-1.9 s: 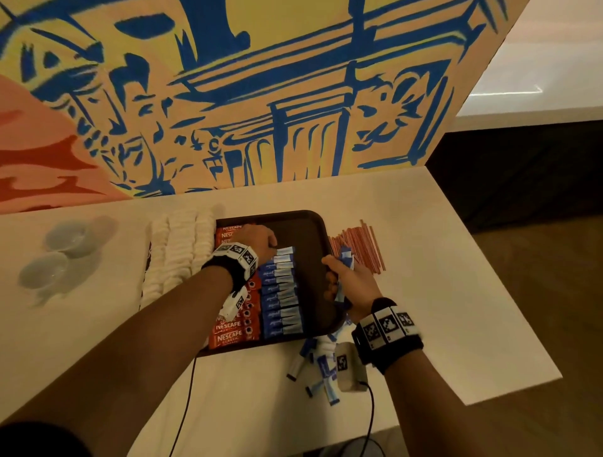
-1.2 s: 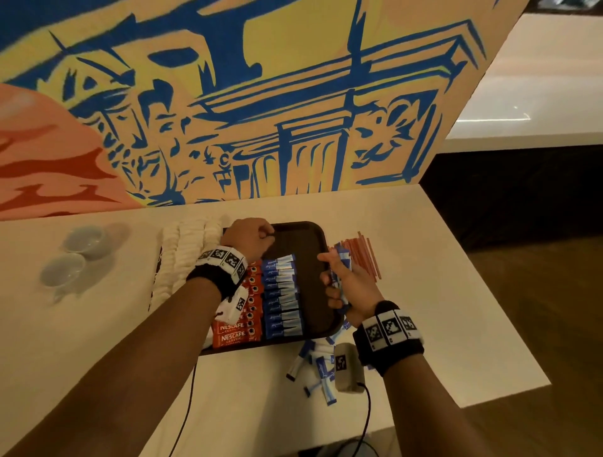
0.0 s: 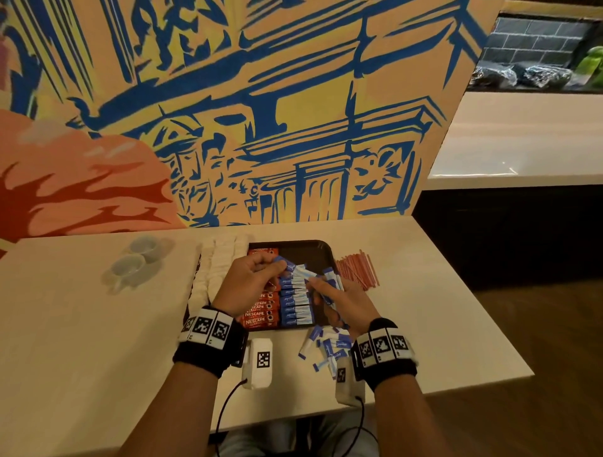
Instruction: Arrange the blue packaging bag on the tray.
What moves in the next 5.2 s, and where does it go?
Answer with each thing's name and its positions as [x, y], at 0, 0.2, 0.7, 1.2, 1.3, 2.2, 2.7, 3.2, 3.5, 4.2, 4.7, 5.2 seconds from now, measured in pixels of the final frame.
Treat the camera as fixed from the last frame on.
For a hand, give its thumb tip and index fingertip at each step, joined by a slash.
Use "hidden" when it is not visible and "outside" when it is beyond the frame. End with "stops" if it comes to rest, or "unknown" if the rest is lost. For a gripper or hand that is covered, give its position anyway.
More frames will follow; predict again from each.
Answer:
bunch of blue sachets: [332, 283] [332, 276] [326, 277] [331, 269] [332, 267] [348, 274] [347, 282] [342, 274] [344, 265] [347, 275] [342, 273] [344, 270]
blue and white sachet: hidden hidden hidden hidden hidden hidden hidden hidden hidden [314, 263] [319, 264] [306, 273]
left hand: [281, 264]/[284, 263] [282, 269]/[285, 270] [285, 271]/[289, 267] [306, 277]/[308, 271] [307, 275]/[309, 269] [290, 257]/[290, 263] [290, 261]/[294, 262] [294, 246]/[295, 246] [300, 254]/[302, 255] [313, 284]/[311, 276] [316, 289]/[316, 282] [298, 262]/[301, 261]
right hand: [314, 277]/[312, 289] [309, 277]/[313, 285] [303, 283]/[305, 288] [309, 275]/[322, 289] [313, 270]/[321, 285] [337, 276]/[335, 277] [337, 283]/[332, 278] [339, 261]/[332, 262] [341, 247]/[329, 252] [330, 263]/[328, 274] [318, 273]/[320, 279] [320, 274]/[319, 277]

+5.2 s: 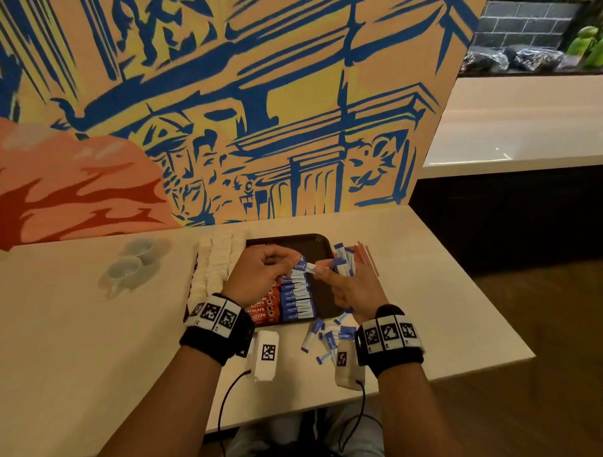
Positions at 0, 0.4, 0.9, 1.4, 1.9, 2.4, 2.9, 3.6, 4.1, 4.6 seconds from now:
bunch of blue sachets: [343, 262] [333, 256] [338, 247] [335, 244] [332, 251] [331, 272] [337, 273] [337, 260] [327, 258] [330, 261]
blue and white sachet: [305, 267] [301, 265] [286, 238] [295, 249] [293, 252] [293, 252] hidden hidden hidden hidden
blue and white sachet: hidden hidden hidden hidden hidden hidden [316, 268] [293, 268] [268, 243] [308, 266]
left hand: [296, 256]/[299, 255] [306, 266]/[308, 255] [283, 242]/[281, 239] [292, 250]/[291, 250] [297, 239]/[297, 238] [325, 258]/[322, 258] [294, 256]/[296, 258] [292, 267]/[289, 253] [271, 242]/[277, 243] [296, 258]/[298, 257]
right hand: [319, 267]/[318, 270] [314, 260]/[316, 268] [328, 242]/[323, 251] [327, 234]/[322, 245] [334, 235]/[321, 249] [329, 251]/[316, 268] [337, 256]/[327, 278] [316, 265]/[316, 272] [312, 251]/[308, 265] [313, 272]/[314, 281]

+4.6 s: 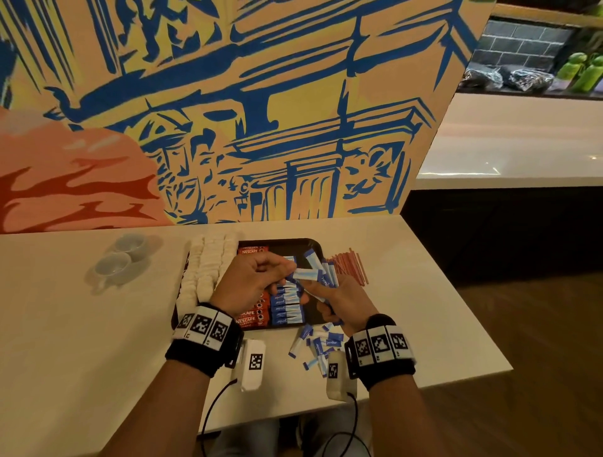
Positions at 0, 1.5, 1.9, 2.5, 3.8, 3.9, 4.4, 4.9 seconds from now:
bunch of blue sachets: [323, 270] [332, 261] [312, 248] [301, 238] [290, 243] [292, 241] [297, 239] [301, 211]
blue and white sachet: [301, 274] [282, 259] [283, 246] [282, 238] [284, 249] stops
blue and white sachet: hidden hidden hidden hidden hidden hidden [283, 228] [283, 215]
left hand: [290, 266]/[292, 265] [278, 259]/[278, 258] [275, 247]/[277, 248] [275, 234]/[276, 237] [276, 249]/[279, 249] [277, 248]/[279, 248] [282, 227]/[281, 230] [286, 215]/[282, 219]
right hand: [306, 280]/[306, 289] [313, 268]/[310, 278] [297, 253]/[296, 264] [294, 246]/[296, 256] [287, 248]/[299, 251] [288, 245]/[301, 249] [286, 244]/[304, 251] [284, 223]/[291, 227]

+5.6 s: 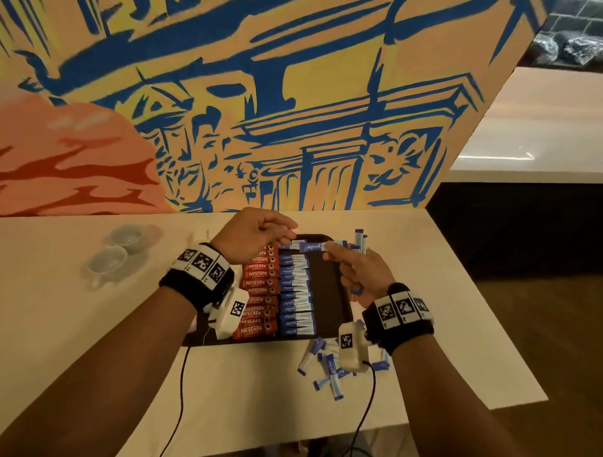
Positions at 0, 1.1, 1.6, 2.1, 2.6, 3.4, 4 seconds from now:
bunch of blue sachets: [358, 247] [359, 267] [356, 268] [359, 286] [343, 334] [357, 314] [361, 304]
blue and white sachet: [308, 246] [299, 241] [299, 241] [293, 243] stops
blue and white sachet: hidden hidden hidden hidden [329, 330] [306, 329] [305, 313]
left hand: [286, 230]/[296, 227] [291, 248]/[288, 246] [287, 246]/[290, 246] [290, 256]/[294, 250] [325, 352]/[324, 340] [298, 339]/[295, 331] [297, 330]/[299, 307]
right hand: [330, 243]/[327, 256] [348, 259]/[339, 269] [347, 259]/[338, 268] [355, 272]/[345, 265] [338, 315]/[323, 304] [321, 318]/[322, 325] [322, 305]/[333, 313]

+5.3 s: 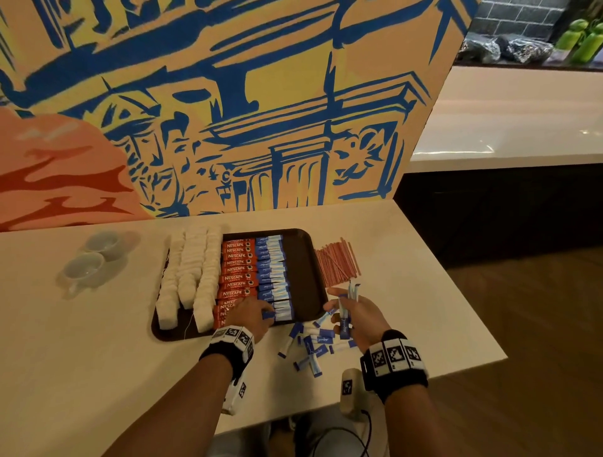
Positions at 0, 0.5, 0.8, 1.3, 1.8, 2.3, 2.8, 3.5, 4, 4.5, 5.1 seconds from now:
bunch of blue sachets: [347, 307] [325, 292] [324, 292] [330, 296] [339, 294] [339, 307] [336, 316] [312, 323] [307, 302] [302, 301] [302, 281]
blue and white sachet: hidden hidden [302, 298] [290, 307] [284, 270] [276, 310] [277, 309] hidden hidden hidden hidden
blue and white sachet: hidden hidden hidden hidden hidden hidden hidden [301, 309] [285, 301] [283, 293] [277, 299]
left hand: [274, 318]/[272, 308] [306, 314]/[306, 306] [297, 311]/[301, 305] [294, 314]/[297, 298] [273, 275]/[274, 264] [272, 311]/[271, 307] [272, 314]/[272, 306] [299, 303]/[300, 301] [297, 312]/[291, 292] [280, 299]/[281, 290] [271, 299]/[273, 296]
right hand: [340, 300]/[328, 295] [318, 281]/[301, 282] [308, 286]/[294, 291] [305, 296]/[306, 302] [330, 286]/[320, 293] [329, 308]/[318, 304] [332, 300]/[315, 307] [305, 313]/[291, 321] [297, 303]/[291, 310] [295, 293]/[284, 300] [301, 285]/[295, 280]

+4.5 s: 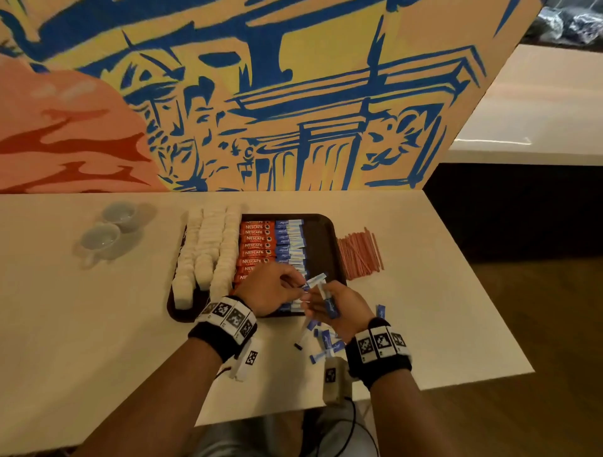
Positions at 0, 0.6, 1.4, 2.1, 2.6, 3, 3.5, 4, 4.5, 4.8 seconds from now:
bunch of blue sachets: [325, 296] [324, 273] hidden hidden hidden hidden hidden hidden hidden hidden
pile of blue sachets: [322, 340] [322, 340] [322, 340] [322, 340] [331, 338] [333, 338] [337, 339] [334, 334] [328, 332] [326, 333]
blue and white sachet: hidden hidden [295, 271] [294, 286] hidden hidden hidden hidden hidden hidden
blue and white sachet: hidden hidden hidden [347, 307] [347, 309] [350, 313] [366, 309] [382, 319] [385, 313] [373, 316]
left hand: [302, 292]/[304, 283] [290, 288]/[293, 285] [290, 273]/[291, 265] [294, 288]/[291, 289] [313, 328]/[308, 329] [307, 333]/[307, 327] [339, 345]/[317, 339] [325, 325]/[323, 323] [320, 341]/[311, 330] [310, 343]/[300, 338]
right hand: [319, 287]/[306, 293] [323, 276]/[317, 271] [299, 266]/[300, 271] [378, 310]/[374, 302] [350, 312]/[349, 301] [348, 317]/[347, 306] [378, 324]/[372, 313] [390, 310]/[399, 322] [378, 321]/[388, 320] [375, 326]/[373, 314]

